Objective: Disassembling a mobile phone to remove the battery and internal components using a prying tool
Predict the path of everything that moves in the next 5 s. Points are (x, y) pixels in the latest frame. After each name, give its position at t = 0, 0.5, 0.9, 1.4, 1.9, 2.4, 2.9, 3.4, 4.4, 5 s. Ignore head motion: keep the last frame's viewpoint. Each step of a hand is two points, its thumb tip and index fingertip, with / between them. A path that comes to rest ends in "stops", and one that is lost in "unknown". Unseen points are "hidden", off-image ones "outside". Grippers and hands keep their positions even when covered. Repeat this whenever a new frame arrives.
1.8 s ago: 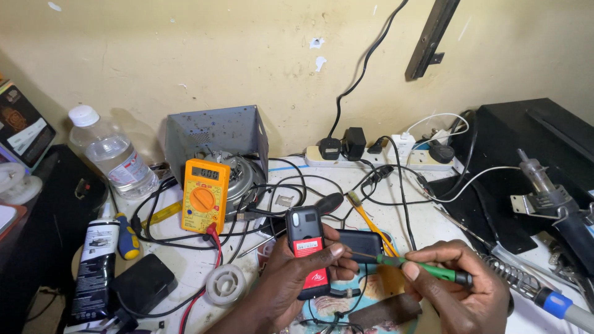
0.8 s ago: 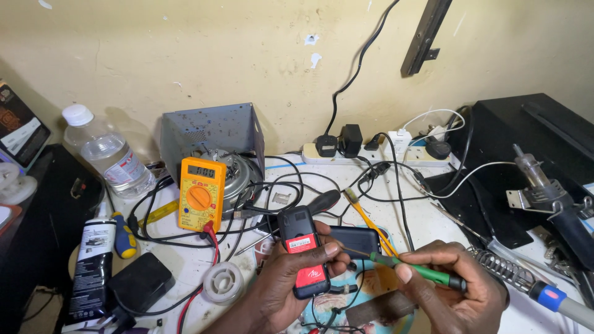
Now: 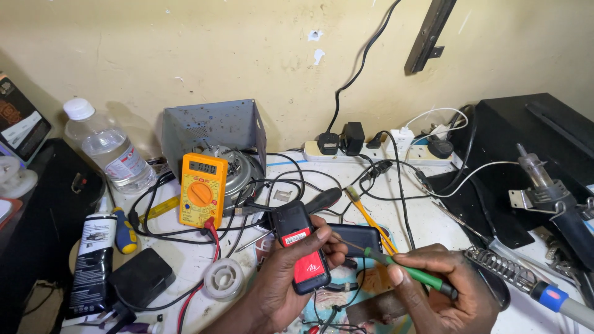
black keypad phone with red battery: (300, 247) (298, 247) (307, 247) (312, 253) (321, 232) (339, 205) (332, 197) (321, 200) (325, 237) (320, 234)
green-handled screwdriver: (407, 269) (395, 273) (391, 283) (379, 297) (370, 268) (394, 243) (388, 244) (431, 238) (427, 249) (423, 248)
left hand: (326, 231)/(324, 222) (326, 233)/(320, 221) (281, 205)/(338, 220) (286, 209)/(343, 223) (299, 215)/(330, 206) (324, 193)/(341, 205) (327, 195)/(337, 188) (332, 189)/(336, 203) (356, 228)/(356, 216) (351, 225)/(346, 210)
right hand: (393, 265)/(402, 258) (382, 271)/(390, 263) (383, 282)/(387, 274) (364, 286)/(365, 280) (384, 266)/(381, 268) (400, 249)/(391, 248) (386, 252)/(380, 243) (423, 245)/(417, 229) (424, 250)/(415, 241) (417, 250)/(410, 239)

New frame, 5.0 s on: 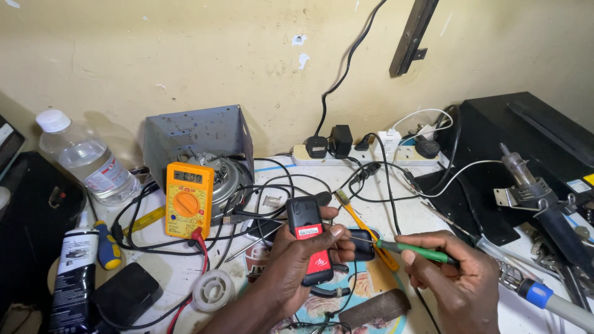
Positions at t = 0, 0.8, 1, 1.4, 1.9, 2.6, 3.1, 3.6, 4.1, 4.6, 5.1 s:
black keypad phone with red battery: (310, 240) (306, 238) (312, 239) (314, 242) (317, 240) (316, 243) (315, 242) (318, 240) (306, 235) (294, 220) (275, 222)
green-handled screwdriver: (413, 250) (403, 255) (398, 263) (397, 269) (389, 267) (378, 263) (380, 259) (383, 258) (406, 255) (370, 277) (352, 315)
left hand: (341, 230)/(336, 214) (317, 207)/(334, 210) (291, 200)/(340, 213) (289, 200)/(346, 216) (298, 203)/(343, 215) (303, 210)/(338, 218) (304, 209)/(337, 217) (306, 212)/(339, 219) (293, 203)/(327, 208) (277, 196)/(311, 204) (250, 175)/(307, 183)
right hand: (407, 253)/(400, 242) (394, 256)/(392, 241) (390, 261)/(387, 248) (387, 267)/(382, 256) (384, 269)/(377, 251) (378, 264)/(377, 259) (381, 259)/(371, 259) (379, 264)/(364, 241) (398, 260)/(388, 242) (366, 279)/(359, 264) (340, 319)/(351, 317)

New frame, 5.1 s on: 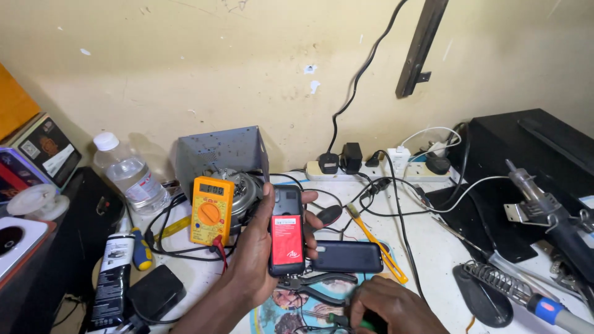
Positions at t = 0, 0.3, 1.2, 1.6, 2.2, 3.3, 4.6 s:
black keypad phone with red battery: (287, 230) (265, 223) (302, 251) (316, 256) (330, 263) (331, 278) (186, 263)
dark blue phone back cover: (347, 256) (347, 256) (390, 222) (336, 249) (330, 255) (342, 268) hidden
green-handled screwdriver: (360, 324) outside stops
left hand: (266, 188)/(316, 196) (277, 191)/(289, 188) (276, 205)/(334, 217) (295, 211)/(331, 202) (325, 236)/(344, 227) (364, 265)/(363, 256) (287, 257)/(303, 244)
right hand: (348, 327)/(360, 325) (368, 292)/(373, 288) (418, 253)/(420, 227) (348, 287)/(358, 252) (341, 297)/(345, 270) (362, 269)/(330, 298) (342, 312)/(340, 302)

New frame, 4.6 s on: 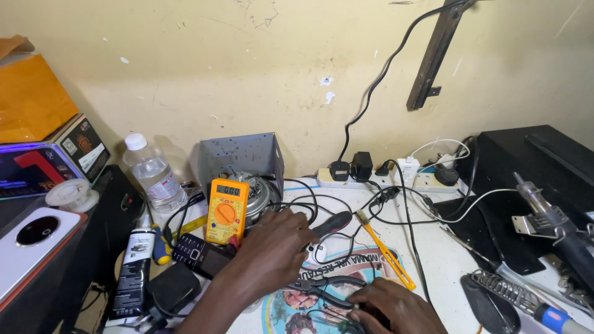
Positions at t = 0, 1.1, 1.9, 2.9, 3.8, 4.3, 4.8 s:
green-handled screwdriver: (348, 327) (348, 327) (348, 327) (348, 327) (522, 317) (438, 307) (429, 286)
white mobile phone: (316, 252) (309, 216) (326, 231) (343, 250) (347, 274) (351, 274) (355, 280)
flat black phone battery: hidden hidden (328, 236) (346, 256) (348, 288) (351, 287) (354, 294)
white phone rear housing: (316, 252) (309, 214) (322, 209) (337, 233) (349, 260) (354, 263) (358, 269)
left hand: (302, 254)/(317, 243) (319, 220)/(320, 210) (321, 201)/(328, 202) (349, 241)/(338, 219) (374, 283)/(355, 253) (373, 282)/(359, 254) (371, 293)/(367, 270)
right hand: (352, 311)/(350, 302) (354, 315)/(351, 296) (362, 301)/(356, 291) (363, 294)/(366, 302) (480, 267)/(479, 250) (392, 278)/(392, 269) (388, 272)/(391, 268)

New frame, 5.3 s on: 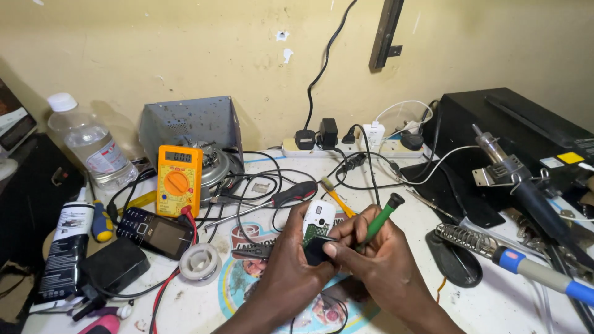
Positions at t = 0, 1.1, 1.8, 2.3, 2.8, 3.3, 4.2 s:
green-handled screwdriver: (379, 221) (410, 221) (394, 232) (393, 229) (380, 260) (383, 260) (392, 238)
white mobile phone: (317, 230) (313, 212) (310, 207) (310, 210) (311, 209) (316, 209) (344, 218)
flat black phone battery: (317, 250) (353, 217) (353, 217) (353, 217) (353, 217) (353, 217) hidden
white phone rear housing: (320, 218) (306, 195) (300, 192) (302, 194) (302, 194) (307, 193) (336, 201)
left hand: (337, 259)/(319, 205) (324, 201)/(318, 190) (319, 194)/(311, 179) (324, 200)/(307, 181) (326, 200)/(314, 195) (337, 219)/(328, 186) (351, 242)/(349, 190)
right hand: (330, 249)/(364, 239) (368, 219)/(372, 219) (353, 225)/(360, 228) (351, 228)/(360, 230) (336, 237)/(341, 233) (342, 235)/(343, 228) (361, 218)/(353, 216)

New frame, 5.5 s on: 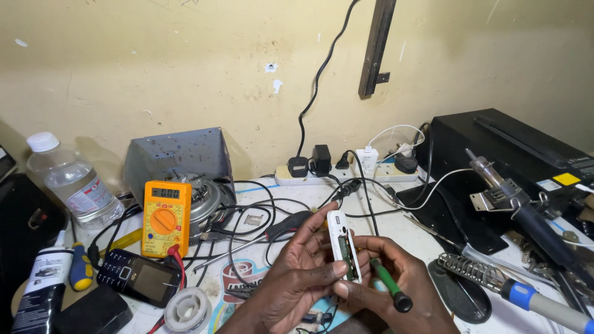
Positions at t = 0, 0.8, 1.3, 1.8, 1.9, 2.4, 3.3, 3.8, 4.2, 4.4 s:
green-handled screwdriver: (386, 279) (397, 269) (404, 265) (416, 271) (420, 271) (423, 254) (392, 289) (390, 271) (429, 241) (425, 257)
white mobile phone: (343, 250) (350, 260) (355, 268) (353, 272) (355, 273) (339, 255) (328, 244) (318, 238) (325, 248) (326, 253)
white phone rear housing: (339, 230) (349, 240) (357, 245) (376, 253) (376, 251) (387, 236) (352, 220) stops
left hand: (345, 265)/(334, 204) (355, 279)/(339, 213) (361, 292)/(351, 222) (369, 294)/(350, 229) (368, 293)/(353, 230) (340, 252)/(340, 226) (326, 242)/(329, 223) (316, 236)/(318, 217) (327, 242)/(328, 227) (347, 255)/(332, 231)
right hand: (340, 286)/(347, 245) (354, 256)/(348, 242) (358, 258)/(356, 237) (365, 255)/(387, 252) (367, 255)/(388, 250) (393, 234)/(396, 212) (377, 273)/(359, 267) (380, 270)/(344, 249) (398, 227)/(374, 230) (383, 242)/(376, 229)

